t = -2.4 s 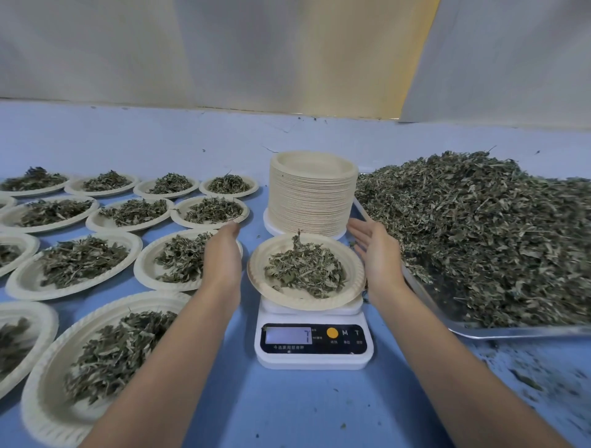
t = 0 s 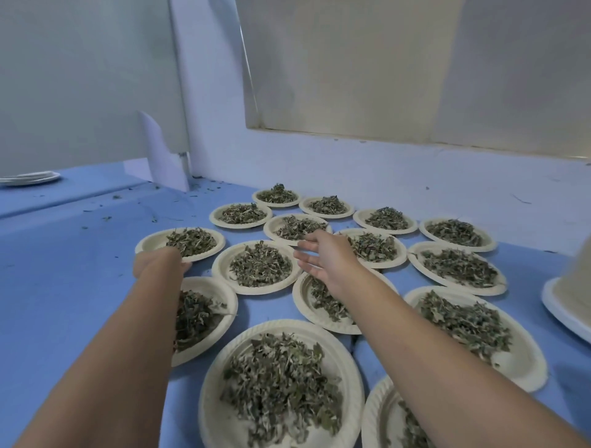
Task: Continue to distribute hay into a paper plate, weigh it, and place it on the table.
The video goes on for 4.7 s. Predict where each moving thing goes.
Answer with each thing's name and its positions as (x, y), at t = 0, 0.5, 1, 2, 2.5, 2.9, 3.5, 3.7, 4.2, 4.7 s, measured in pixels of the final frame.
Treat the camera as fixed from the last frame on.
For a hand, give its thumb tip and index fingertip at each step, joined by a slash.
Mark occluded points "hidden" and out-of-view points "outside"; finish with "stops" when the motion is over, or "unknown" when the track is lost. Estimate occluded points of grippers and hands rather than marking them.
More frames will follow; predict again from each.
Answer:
right hand: (311, 240)/(302, 240) (316, 241)/(311, 240) (370, 244)/(358, 242) outside outside outside outside outside outside outside

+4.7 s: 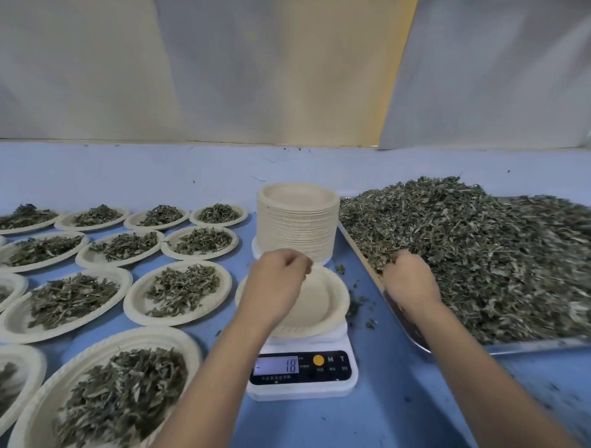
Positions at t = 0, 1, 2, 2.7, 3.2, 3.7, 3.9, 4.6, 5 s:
handful of hay: hidden (406, 263) (362, 196) (283, 246) (266, 253) (260, 245) (258, 245) (266, 249) (277, 251)
left hand: (301, 256)/(314, 267) (347, 243)/(367, 252) (289, 227)/(297, 228) (272, 237)/(282, 235) (256, 235)/(257, 228) (250, 226)/(253, 221) (248, 227)/(253, 222) (258, 229)/(262, 223) (270, 232)/(274, 222)
right hand: (392, 261)/(395, 257) (374, 264)/(379, 249) (372, 181)/(366, 178) (276, 242)/(274, 228) (292, 235)/(287, 228) (285, 241)/(279, 237) (285, 238)/(278, 233) (286, 242)/(280, 227) (280, 248)/(271, 229)

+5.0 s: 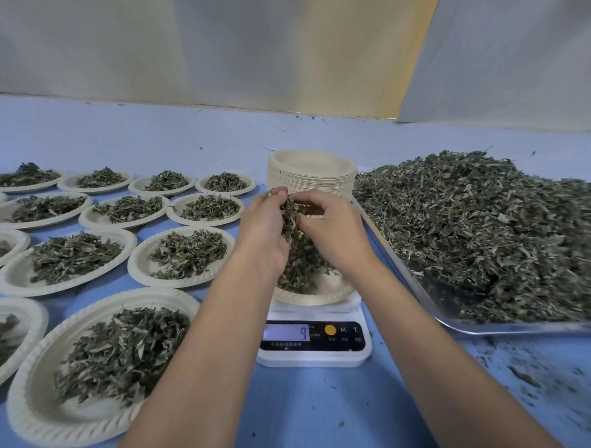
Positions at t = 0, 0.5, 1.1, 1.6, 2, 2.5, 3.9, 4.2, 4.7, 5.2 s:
handful of hay: (289, 216) (285, 217) (285, 216) (291, 211) (277, 211) (274, 213) (286, 200) (273, 197) stops
left hand: (283, 195)/(287, 185) (276, 193)/(285, 184) (277, 193)/(286, 186) (277, 197)/(284, 188) (269, 194)/(276, 186) (267, 195)/(275, 188) (285, 187)/(294, 178) (271, 185)/(280, 179) stops
right hand: (293, 213)/(284, 192) (312, 202)/(308, 196) (307, 207)/(300, 191) (300, 203)/(300, 192) (305, 194)/(308, 197) (309, 192)/(311, 191) (292, 205)/(291, 196) (309, 193)/(310, 188) (312, 191)/(310, 188) (301, 196)/(297, 192)

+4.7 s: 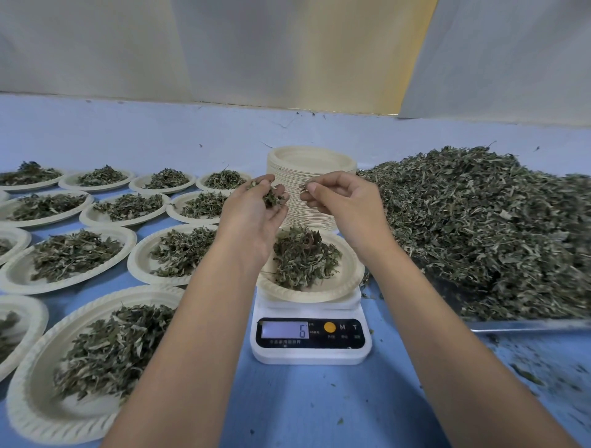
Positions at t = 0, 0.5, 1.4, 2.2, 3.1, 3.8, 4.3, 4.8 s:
handful of hay: (271, 196) (274, 197) (275, 194) (272, 196) (270, 197) (294, 196) (290, 199) (278, 202)
left hand: (268, 184)/(278, 177) (272, 183)/(282, 176) (268, 182)/(281, 176) (266, 185)/(278, 178) (265, 184)/(279, 179) (293, 186)/(305, 187) (286, 191)/(290, 187) (278, 187)/(281, 184)
right hand: (311, 187)/(309, 184) (300, 193)/(296, 189) (307, 191)/(310, 185) (307, 191)/(310, 190) (311, 185)/(307, 196) (288, 203)/(294, 190) (302, 193)/(311, 186) (305, 195)/(311, 193)

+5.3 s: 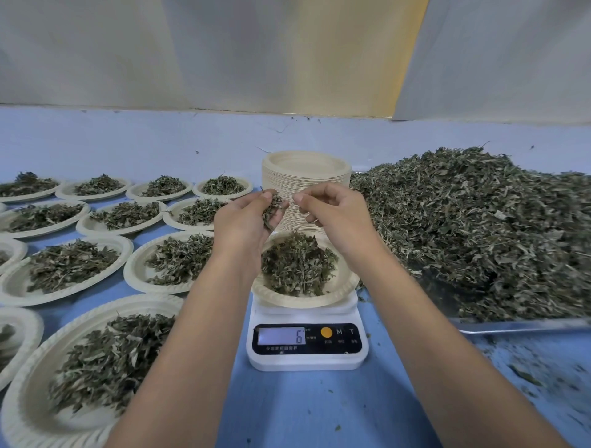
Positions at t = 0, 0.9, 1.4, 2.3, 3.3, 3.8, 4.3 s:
paper plate: (302, 270) (302, 270) (302, 270) (302, 270) (302, 270) (302, 268) (222, 239)
handful of hay: (272, 208) (283, 206) (374, 190) hidden hidden hidden hidden
left hand: (271, 193)/(275, 190) (281, 196)/(286, 195) (375, 186)/(382, 181) (434, 237)/(454, 236) (235, 221)/(244, 199) (246, 235)/(244, 223) (165, 240)/(169, 206)
right hand: (293, 194)/(297, 198) (295, 193)/(295, 198) (376, 177)/(358, 175) (431, 220)/(414, 217) (349, 218)/(344, 207) (342, 225)/(337, 215) (282, 214)/(271, 211)

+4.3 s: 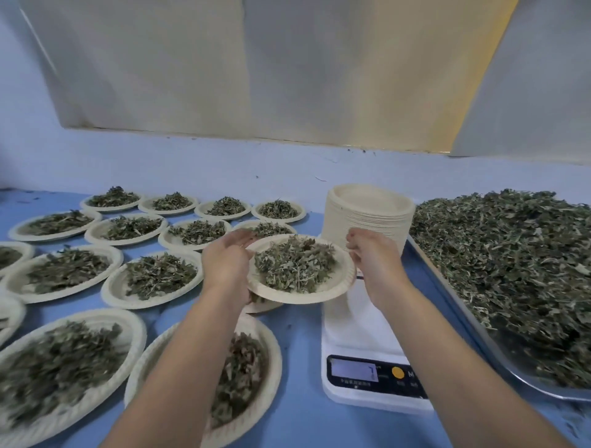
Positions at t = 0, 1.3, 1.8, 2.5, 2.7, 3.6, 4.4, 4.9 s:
paper plate: (298, 268) outside outside outside outside hidden hidden hidden
left hand: (244, 262)/(248, 232) outside outside outside (146, 222)/(160, 215) (307, 230)/(319, 221) (317, 233)/(333, 227) (321, 233)/(337, 227)
right hand: (350, 248)/(340, 244) (1, 269)/outside (12, 275)/outside (86, 253)/(73, 248) (172, 221)/(160, 219) (355, 204)/(355, 217) (362, 204)/(357, 201) (366, 211)/(350, 197)

